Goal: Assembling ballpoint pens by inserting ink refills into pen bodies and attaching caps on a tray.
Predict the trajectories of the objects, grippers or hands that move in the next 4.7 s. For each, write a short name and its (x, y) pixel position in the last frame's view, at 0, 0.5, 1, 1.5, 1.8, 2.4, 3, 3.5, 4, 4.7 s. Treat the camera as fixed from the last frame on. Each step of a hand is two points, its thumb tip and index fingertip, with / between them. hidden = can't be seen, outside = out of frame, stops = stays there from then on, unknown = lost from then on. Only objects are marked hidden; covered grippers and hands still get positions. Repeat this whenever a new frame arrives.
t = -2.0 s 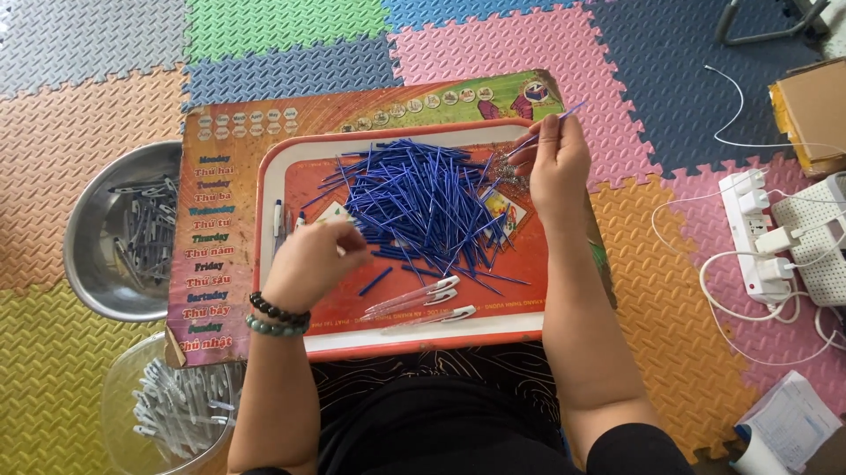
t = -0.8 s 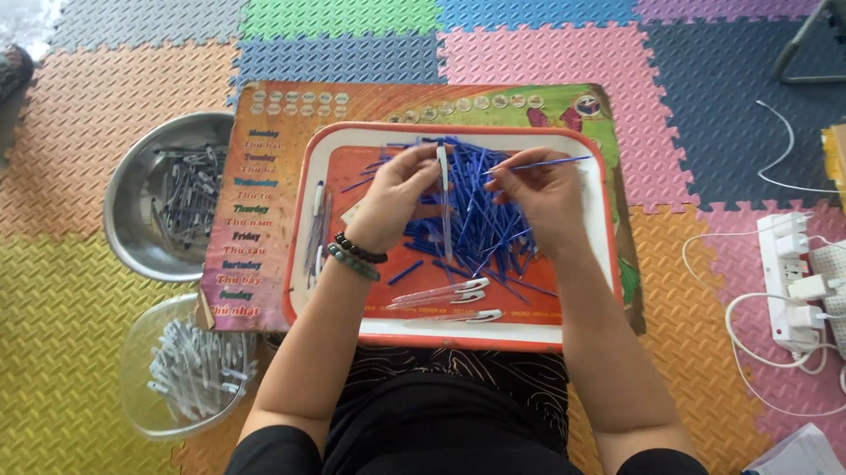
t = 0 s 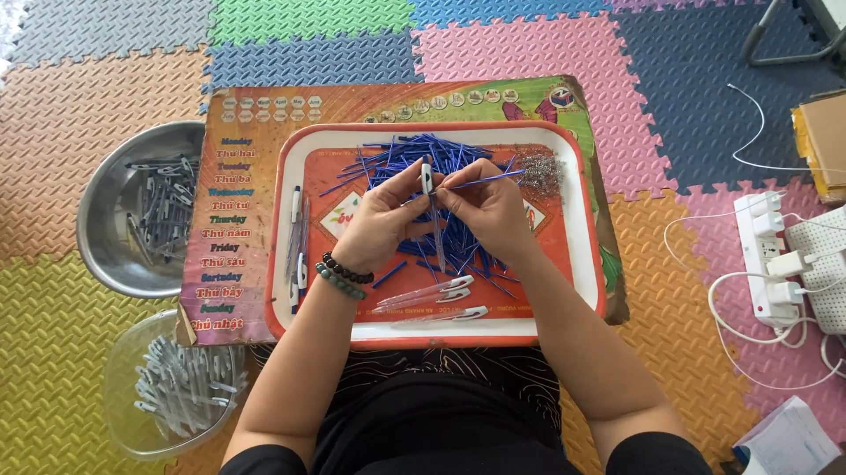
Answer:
blue ink refill: (481, 181) (478, 189) (478, 190) (479, 185) (480, 182) (481, 176) (460, 181) (443, 184) (450, 183) (571, 126)
clear pen with white clip: (432, 214) (431, 214) (429, 215) (430, 220) (436, 239) (421, 243) (404, 200) (390, 223) (384, 215) (427, 279)
left hand: (424, 198)/(422, 157) (424, 198)/(419, 153) (423, 196)/(417, 159) (425, 202)/(428, 173) (438, 224)/(447, 197) (425, 224)/(437, 190) (409, 197)/(428, 187) (405, 196)/(422, 185) (400, 192)/(416, 184) (445, 287)/(444, 267)
right hand: (436, 194)/(448, 188) (429, 195)/(439, 191) (440, 192)/(442, 177) (447, 191)/(445, 179) (456, 179)/(457, 188) (496, 149)/(487, 152) (444, 189)/(432, 190) (462, 172)/(445, 169) (475, 164)/(464, 168) (555, 138)/(553, 144)

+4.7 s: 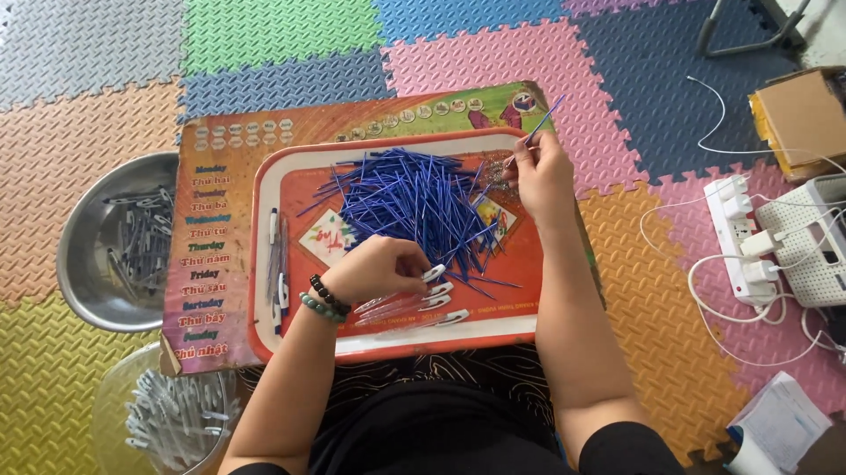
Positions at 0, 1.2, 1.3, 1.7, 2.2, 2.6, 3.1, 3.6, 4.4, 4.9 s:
blue ink refill: (535, 129) (481, 134) (477, 134) (467, 138) (463, 140) (429, 148) (448, 159) (472, 174) (452, 191) (450, 197)
clear pen with white clip: (272, 253) (272, 253) (272, 253) (272, 253) (272, 253) (281, 228) (320, 222) (372, 215) (396, 220) (395, 220)
left hand: (426, 293)/(424, 274) (362, 295)/(361, 280) (366, 296)/(362, 282) (362, 288)/(365, 280) (318, 248)/(323, 237) (291, 237)/(274, 228) (279, 217)/(272, 226) (374, 194)/(374, 170) (408, 218)/(394, 172) (407, 216)/(390, 171)
right hand: (521, 142)/(520, 148) (470, 163)/(475, 166) (466, 165)/(472, 167) (460, 171)/(465, 172) (456, 174)/(462, 174) (422, 180)/(427, 177) (434, 183)/(441, 181) (435, 186)/(440, 182) (411, 208)/(422, 199) (405, 206)/(417, 201)

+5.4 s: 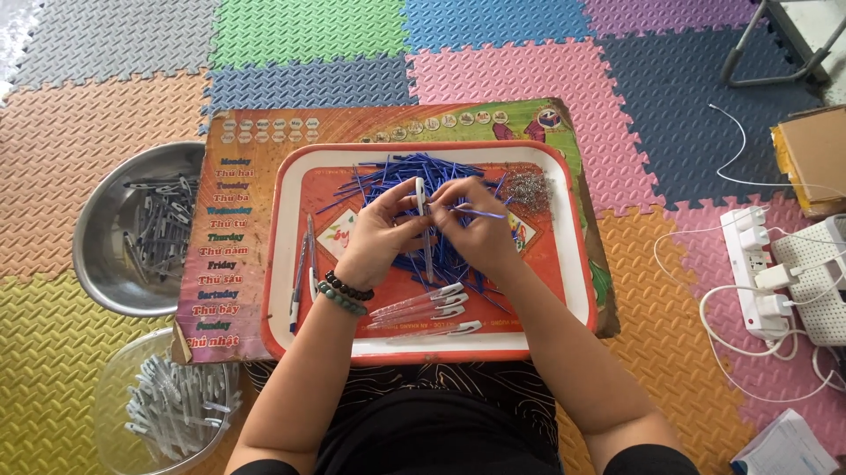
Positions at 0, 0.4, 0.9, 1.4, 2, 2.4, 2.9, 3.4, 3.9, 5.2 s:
blue ink refill: (473, 212) (456, 190) (468, 190) (479, 189) (501, 174) (454, 195) (448, 193) (443, 191) (446, 200) (539, 150)
clear pen with white clip: (424, 228) (426, 233) (439, 249) (436, 257) (418, 266) (416, 257) (416, 259) (395, 208) (382, 208) (381, 226)
left hand: (425, 221)/(412, 179) (427, 226)/(421, 183) (440, 250)/(445, 209) (437, 257)/(449, 218) (417, 263)/(444, 216) (416, 251)/(436, 200) (421, 234)/(433, 207) (395, 193)/(415, 189) (387, 198)/(406, 195) (280, 212)/(271, 203)
right hand: (429, 207)/(438, 204) (435, 202)/(450, 176) (454, 185)/(458, 198) (506, 157)/(492, 159) (534, 154)/(522, 155) (465, 177)/(455, 185) (449, 190)/(443, 201) (455, 188)/(445, 195) (468, 182)/(459, 190) (538, 143)/(533, 153)

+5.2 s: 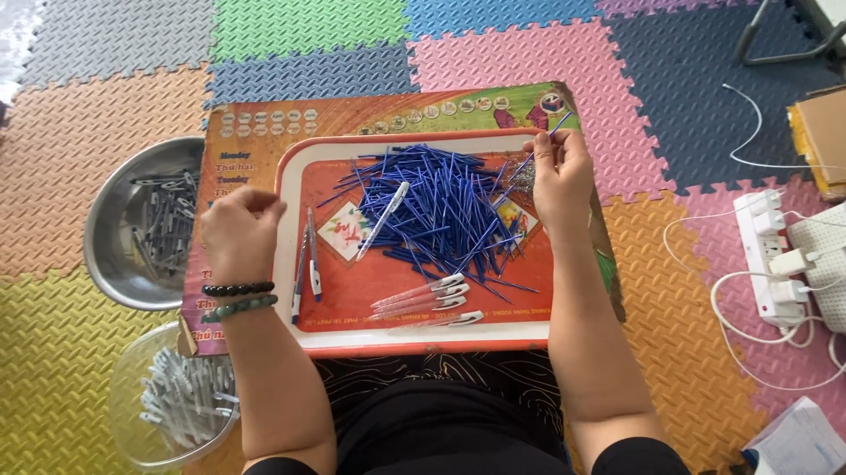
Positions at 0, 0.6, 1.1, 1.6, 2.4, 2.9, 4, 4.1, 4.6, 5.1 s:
blue ink refill: (545, 140) (522, 145) (522, 144) (518, 148) (522, 145) (504, 158) (475, 186) (474, 187) (476, 191) (487, 174)
clear pen with white clip: (382, 220) (382, 220) (388, 222) (397, 256) (414, 287) stops
clear pen with white clip: (313, 253) (313, 253) (313, 253) (313, 253) (310, 231) (395, 198) (430, 219) stops
left hand: (283, 208)/(274, 200) (362, 240)/(351, 230) (397, 238)/(375, 225) (394, 261)/(398, 253) (281, 259)/(272, 258) (372, 167)/(356, 137) (419, 207)/(417, 171) stops
right hand: (543, 133)/(538, 143) (517, 143)/(514, 156) (515, 144)/(511, 155) (514, 145)/(511, 155) (519, 142)/(510, 154) (490, 163)/(489, 163) (436, 197)/(446, 192) (432, 202)/(443, 195) (433, 197)/(446, 191) (449, 190)/(462, 157)

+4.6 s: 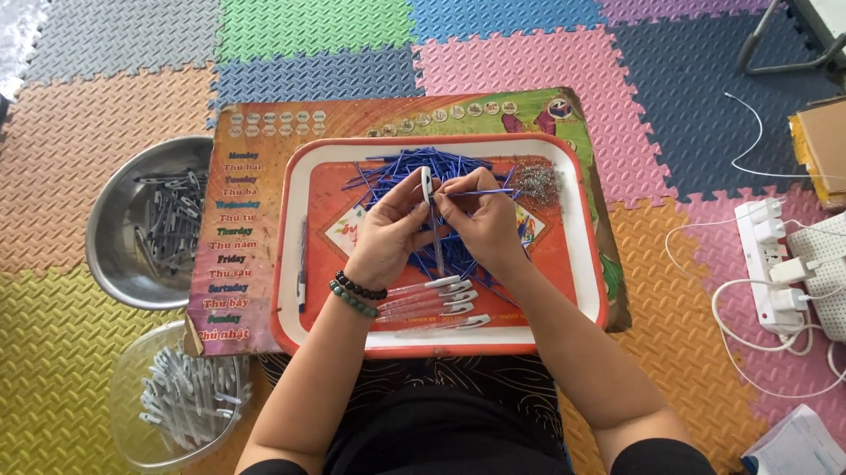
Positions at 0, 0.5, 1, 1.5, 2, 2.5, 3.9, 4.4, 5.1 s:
blue ink refill: (478, 193) (489, 175) hidden hidden hidden (473, 178) (480, 186) (469, 190) (501, 184)
clear pen with white clip: (432, 220) (428, 220) (431, 220) (445, 236) (452, 226) (447, 231) (441, 240) (434, 212) (433, 213)
left hand: (424, 206)/(420, 170) (424, 208)/(416, 168) (422, 209)/(419, 173) (441, 228)/(444, 198) (440, 229)/(446, 206) (438, 231)/(445, 206) (432, 234)/(442, 208) (424, 203)/(435, 199) (415, 214)/(412, 172)
right hand: (436, 198)/(449, 192) (452, 192)/(465, 158) (444, 220)/(458, 166) (462, 175)/(466, 192) (476, 167)/(471, 179) (486, 163)/(478, 155) (497, 162)/(484, 177) (492, 169)/(482, 182) (531, 150)/(514, 163)

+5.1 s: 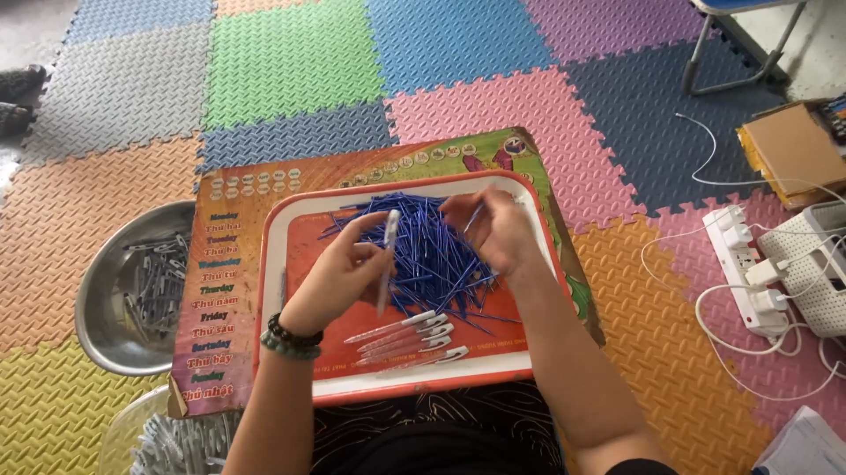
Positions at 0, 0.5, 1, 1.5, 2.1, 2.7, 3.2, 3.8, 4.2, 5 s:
blue ink refill: (473, 218) (516, 190) (494, 192) (479, 180) (471, 191) (440, 216) (437, 222) (445, 210) (448, 210) (454, 209)
clear pen with white clip: (387, 260) (391, 316) hidden hidden hidden hidden hidden hidden hidden hidden
clear pen with white clip: (283, 293) (283, 293) (277, 303) (280, 295) (370, 246) (392, 259) (391, 259) (390, 262) (389, 267) (398, 290)
left hand: (390, 255)/(385, 215) (382, 319)/(386, 305) (297, 341)/(273, 338) (275, 326)/(269, 328) (348, 219)/(355, 201) (398, 252)/(390, 215) (397, 254)/(388, 216) (398, 254)/(388, 217) (397, 257)/(394, 222) (414, 285)/(425, 252)
right hand: (498, 184)/(483, 198) (530, 169)/(517, 184) (512, 166)/(495, 188) (466, 192)/(465, 191) (441, 208)/(447, 201) (408, 232)/(415, 225) (401, 237)/(408, 231) (407, 232)/(413, 212) (419, 250)/(427, 203) (469, 189)/(455, 189)

